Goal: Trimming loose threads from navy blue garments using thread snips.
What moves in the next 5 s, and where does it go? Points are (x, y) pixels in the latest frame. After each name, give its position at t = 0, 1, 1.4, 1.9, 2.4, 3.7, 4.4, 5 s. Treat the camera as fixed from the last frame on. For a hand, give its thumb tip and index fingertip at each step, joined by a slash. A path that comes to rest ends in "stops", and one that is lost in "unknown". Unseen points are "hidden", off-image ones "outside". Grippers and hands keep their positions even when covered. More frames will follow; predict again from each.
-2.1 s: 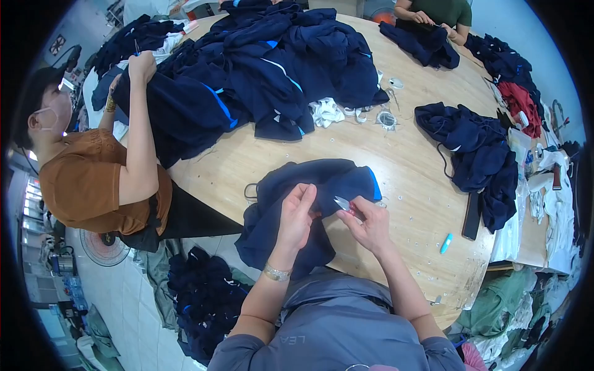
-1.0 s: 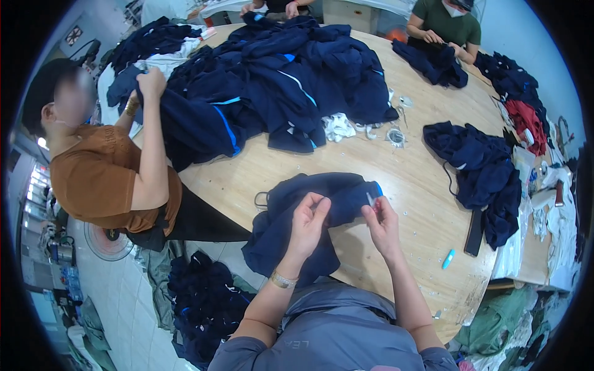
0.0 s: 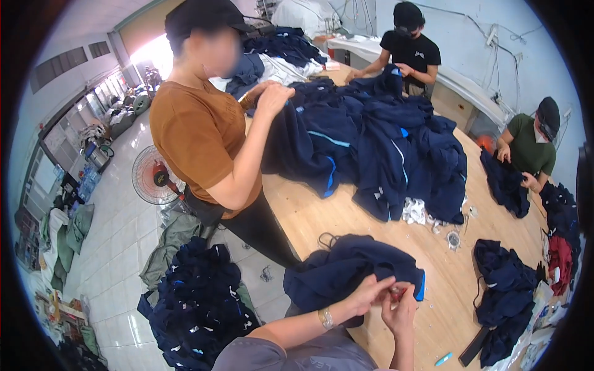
navy shorts with blue trim: (348, 269) (362, 261) (363, 261) (365, 261) (364, 261) (387, 292) (388, 283) (401, 276)
red thread snips: (396, 294) (402, 280) (397, 281) (401, 286) (399, 285) (429, 314) (423, 309) (410, 297)
left hand: (392, 278)/(393, 279) (385, 268)/(391, 269) (389, 273)/(393, 273) (382, 268)/(389, 269) (388, 277)/(391, 270) (344, 331)/(346, 315) (375, 269)/(362, 272) (391, 274)/(390, 283)
right hand: (388, 293)/(396, 288) (395, 283)/(401, 289) (390, 284)/(400, 290) (392, 287)/(403, 292) (391, 289)/(404, 292) (418, 316)/(429, 321) (411, 306)/(416, 311) (402, 296)/(407, 305)

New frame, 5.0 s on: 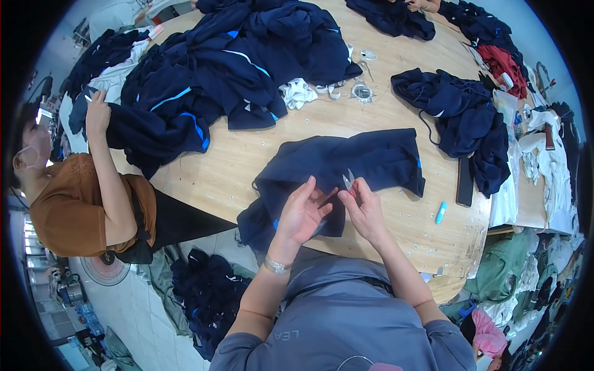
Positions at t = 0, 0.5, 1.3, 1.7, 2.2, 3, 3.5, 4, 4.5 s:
red thread snips: (351, 186) (346, 192) (349, 190) (347, 192) (345, 193) (365, 191) (387, 169) (391, 175) (363, 188)
left hand: (310, 179)/(316, 189) (315, 182)/(318, 185) (316, 183)/(320, 183) (318, 185)/(325, 181) (321, 183)/(326, 183) (324, 187)/(346, 188) (343, 188)/(346, 183) (323, 165)/(325, 175) (325, 165)/(328, 173)
right hand: (339, 192)/(354, 196) (339, 197)/(354, 199) (343, 195)/(356, 200) (339, 197)/(354, 200) (338, 200)/(353, 202) (343, 188)/(357, 185) (364, 186)/(378, 184) (371, 173)/(383, 176) (354, 195)/(373, 196)

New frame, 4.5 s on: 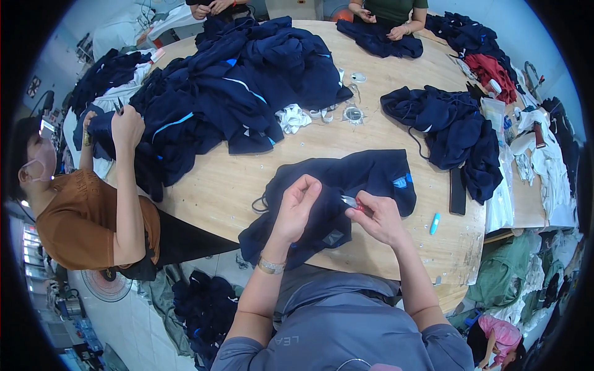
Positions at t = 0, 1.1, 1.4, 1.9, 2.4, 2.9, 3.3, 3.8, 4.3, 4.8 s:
red thread snips: (355, 204) (367, 199) (361, 204) (350, 206) (359, 202) (351, 207) (358, 203) (350, 205) (365, 203) (366, 215)
right hand: (347, 210)/(365, 211) (351, 193)/(355, 188) (347, 211)/(362, 203) (339, 215)/(360, 208) (346, 211)/(365, 208) (339, 214)/(359, 210) (345, 209)/(364, 209) (340, 212)/(359, 208) (349, 198)/(350, 186) (354, 208)/(357, 199)

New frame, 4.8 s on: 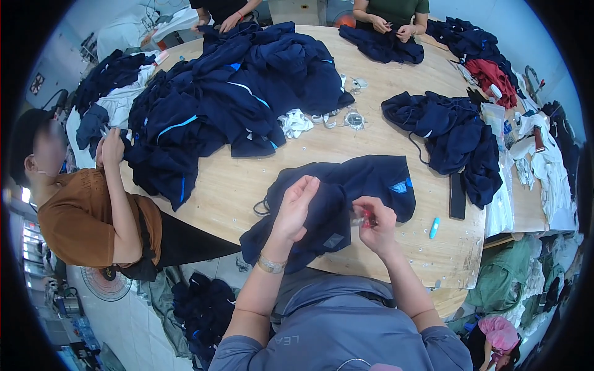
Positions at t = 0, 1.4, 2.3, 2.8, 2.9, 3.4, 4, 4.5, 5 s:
navy shorts with blue trim: (328, 198) (319, 209) (319, 201) (320, 197) (321, 198) (322, 197) (322, 198) (320, 199) (320, 204)
red thread snips: (366, 218) (337, 216) (350, 209) (333, 209) (333, 209) (357, 194) (352, 205) (339, 218) (364, 192)
left hand: (316, 179)/(320, 187) (289, 227)/(282, 235) (311, 205)/(314, 195) (320, 210)/(321, 201) (320, 212)/(322, 203) (302, 204)/(303, 190) (306, 209)/(304, 202) (296, 208)/(300, 205) (298, 204)/(301, 206)
right hand: (354, 212)/(357, 202) (330, 227)/(331, 220) (336, 222)/(350, 218) (327, 219)/(345, 218) (327, 220)/(345, 218) (347, 202)/(352, 208) (335, 201)/(335, 200) (326, 223)/(328, 209) (354, 191)/(362, 208)

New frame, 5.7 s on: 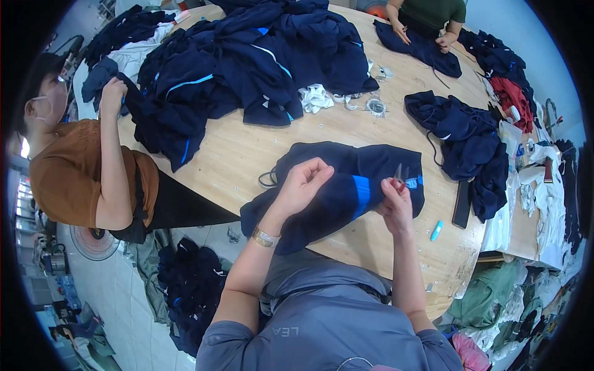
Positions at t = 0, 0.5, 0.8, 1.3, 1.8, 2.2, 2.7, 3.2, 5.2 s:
navy shorts with blue trim: (332, 188) (335, 199) (336, 193) (336, 185) (342, 185) (340, 174) (344, 176) (345, 176) (348, 173)
red thread snips: (402, 181) (420, 202) (353, 212) (452, 166) (393, 223) (445, 204) (380, 193) (369, 177) (379, 189)
left hand: (332, 170)/(328, 180) (270, 184)/(262, 193) (305, 194)/(289, 202) (249, 149)/(256, 147) (282, 218)/(270, 206) (253, 164)/(255, 143) (299, 183)/(292, 180) (344, 170)/(341, 162) (323, 181)/(321, 186)
right hand: (385, 182)/(388, 192) (403, 204)/(404, 205) (334, 215)/(347, 210) (443, 163)/(445, 161) (379, 224)/(389, 213) (431, 193)/(433, 194) (366, 193)/(369, 189) (357, 178)/(360, 170) (374, 192)/(368, 197)

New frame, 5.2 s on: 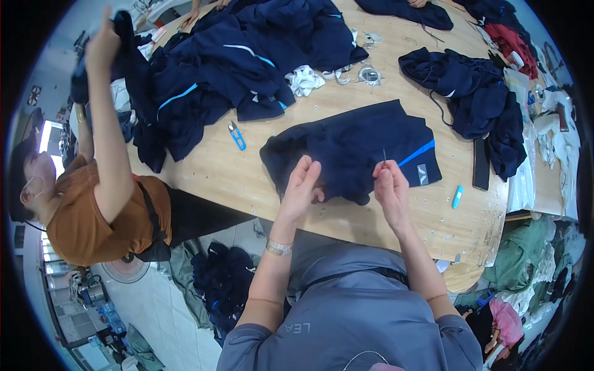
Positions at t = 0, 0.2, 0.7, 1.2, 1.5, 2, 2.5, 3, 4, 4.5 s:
navy shorts with blue trim: (349, 153) (356, 149) (365, 135) (363, 141) (360, 142) (361, 140) (363, 139) (361, 140) (362, 144) (352, 148)
red thread snips: (385, 164) (385, 173) (418, 165) (387, 182) (392, 197) (381, 168) (378, 169) (378, 170) (394, 171) (418, 165)
left hand: (324, 167)/(323, 172) (323, 161)/(339, 159) (299, 137)/(335, 118) (330, 153)/(347, 145) (328, 148)/(341, 143) (325, 152)/(345, 147) (326, 157)/(346, 144) (322, 161)/(345, 150) (354, 164)/(363, 170) (373, 171)/(369, 157)
right hand: (380, 169)/(375, 175) (367, 173)/(372, 169) (418, 169)/(398, 162) (369, 169)/(369, 163) (366, 198)/(378, 190) (369, 173)/(384, 172) (363, 176)/(383, 175) (362, 177)/(385, 177) (377, 156)/(379, 152) (396, 166)/(390, 166)

